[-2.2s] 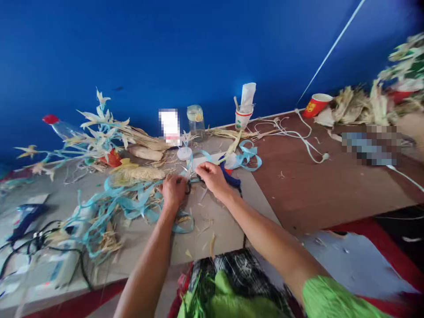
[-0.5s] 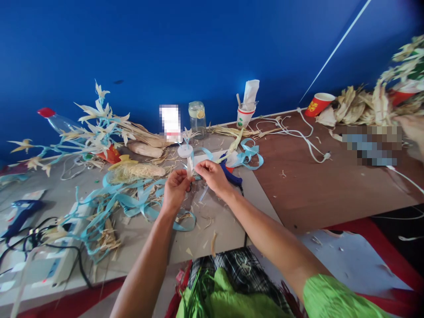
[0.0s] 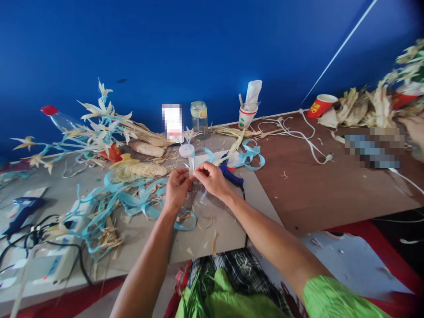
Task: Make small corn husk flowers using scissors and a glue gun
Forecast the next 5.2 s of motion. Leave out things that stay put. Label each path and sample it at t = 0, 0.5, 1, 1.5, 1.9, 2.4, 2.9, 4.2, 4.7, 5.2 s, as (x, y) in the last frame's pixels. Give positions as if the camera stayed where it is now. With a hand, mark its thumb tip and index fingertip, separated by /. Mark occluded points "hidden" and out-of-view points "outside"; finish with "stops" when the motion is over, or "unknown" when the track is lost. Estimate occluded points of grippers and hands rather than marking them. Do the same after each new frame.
left hand: (195, 175)/(188, 171) (197, 176)/(190, 172) (196, 179)/(189, 170) (184, 175)/(184, 173) (186, 180)/(187, 178) (187, 180)/(188, 181) (197, 177)/(194, 170) (198, 178)/(197, 176) (199, 178)/(197, 177) (194, 176)/(194, 175)
right hand: (195, 172)/(196, 175) (195, 173)/(196, 176) (193, 175)/(195, 178) (197, 168)/(200, 173) (199, 166)/(202, 171) (200, 166)/(202, 171) (200, 166)/(202, 171) (196, 169)/(199, 173) (196, 170)/(199, 173) (202, 162)/(203, 166)

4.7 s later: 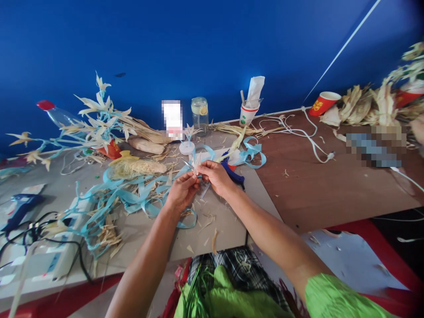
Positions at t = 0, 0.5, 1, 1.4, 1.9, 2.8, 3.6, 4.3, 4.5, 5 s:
small bunch of pale corn husk petals: (195, 164) (192, 163) (181, 162) (183, 160) (192, 162) (194, 165) (188, 165) stops
left hand: (199, 176)/(198, 174) (195, 174)/(194, 172) (185, 171)/(185, 169) (186, 172)/(187, 169) (192, 175)/(194, 172) (195, 172)/(194, 177) (191, 172)/(190, 176) (191, 173)/(191, 177) (192, 174)/(191, 177) (191, 177)/(192, 181)
right hand: (197, 167)/(200, 170) (203, 159)/(203, 164) (203, 160)/(203, 163) (194, 163)/(193, 165) (193, 158)/(194, 163) (197, 164)/(198, 169) (191, 172)/(193, 174) (193, 172)/(196, 177) (193, 173)/(195, 177) (195, 176)/(199, 179)

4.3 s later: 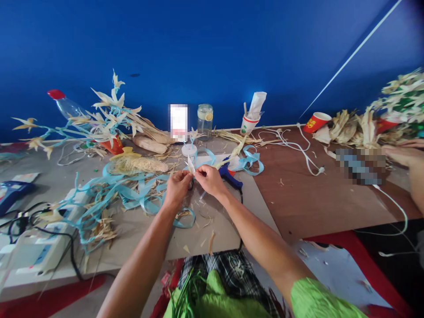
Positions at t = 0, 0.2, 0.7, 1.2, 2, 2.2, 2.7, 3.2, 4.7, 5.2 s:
small bunch of pale corn husk petals: (191, 166) (191, 166) (193, 166) (192, 168) (200, 158) (199, 159) (199, 158) (198, 159) (192, 164) (194, 163)
left hand: (194, 174)/(192, 177) (194, 174)/(192, 178) (192, 178)/(193, 181) (182, 170)/(182, 174) (195, 172)/(192, 177) (195, 173)/(193, 177) (190, 171)/(188, 176) (188, 170)/(185, 173) (168, 167)/(167, 170) (192, 170)/(192, 170)
right hand: (196, 173)/(198, 178) (195, 174)/(197, 178) (197, 177)/(201, 180) (197, 176)/(200, 179) (198, 167)/(200, 169) (197, 168)/(198, 171) (198, 166)/(198, 171) (197, 167)/(198, 172) (195, 175)/(198, 179) (194, 170)/(196, 174)

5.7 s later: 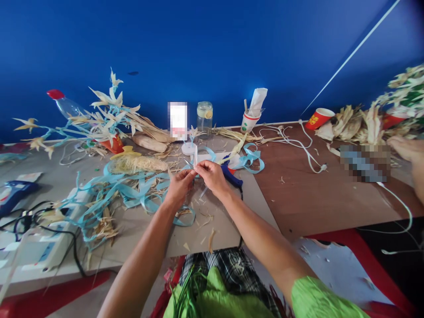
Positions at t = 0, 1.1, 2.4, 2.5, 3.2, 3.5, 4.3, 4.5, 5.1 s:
small bunch of pale corn husk petals: (195, 161) (197, 159) (185, 164) (183, 170) (184, 169) (180, 168) (183, 169) (183, 169) (185, 165)
left hand: (197, 171)/(196, 175) (197, 171)/(195, 176) (198, 172)/(192, 178) (198, 172)/(193, 179) (191, 169)/(190, 170) (188, 169)/(187, 171) (191, 171)/(190, 174) (191, 173)/(190, 174) (191, 169)/(189, 171)

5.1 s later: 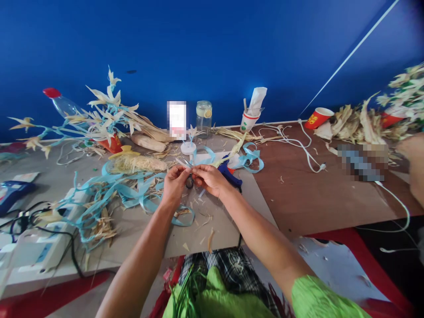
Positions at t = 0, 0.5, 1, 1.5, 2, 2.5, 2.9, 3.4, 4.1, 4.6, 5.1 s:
small bunch of pale corn husk petals: (184, 164) (181, 165) (182, 165) (189, 164) (185, 164) (190, 165) (189, 165) (190, 164) (190, 164) (194, 171) (196, 171)
left hand: (190, 169)/(188, 171) (188, 169)/(186, 173) (191, 169)/(189, 173) (191, 169)/(189, 173) (188, 168)/(185, 172) (193, 169)/(189, 174) (191, 169)/(189, 173) (194, 170)/(190, 174) (194, 170)/(190, 175) (196, 174)/(194, 178) (199, 174)/(199, 178)
right hand: (190, 170)/(192, 172) (191, 172)/(192, 165) (190, 172)/(191, 165) (191, 172)/(192, 166) (194, 171)/(190, 168) (196, 166)/(197, 165) (194, 167)/(193, 164) (195, 167)/(194, 164) (197, 165)/(198, 165) (196, 167)/(195, 167) (199, 165)/(197, 164)

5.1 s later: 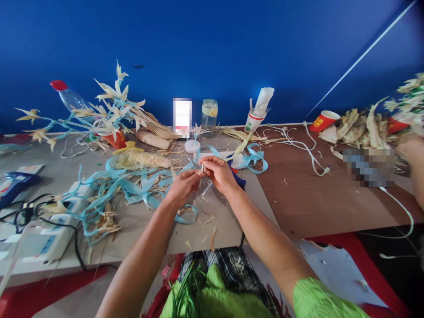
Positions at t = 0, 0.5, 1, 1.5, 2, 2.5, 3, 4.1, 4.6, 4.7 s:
small bunch of pale corn husk petals: (201, 169) (199, 167) (198, 166) (198, 167) (198, 165) (199, 164) (198, 160) (199, 159) (208, 156) (209, 155)
left hand: (205, 172)/(204, 177) (201, 171)/(199, 175) (200, 172)/(198, 174) (200, 171)/(200, 173) (201, 169)/(199, 175) (200, 170)/(200, 175) (199, 169)/(199, 175) (201, 170)/(198, 174) (196, 168)/(199, 163) (197, 169)/(199, 162)

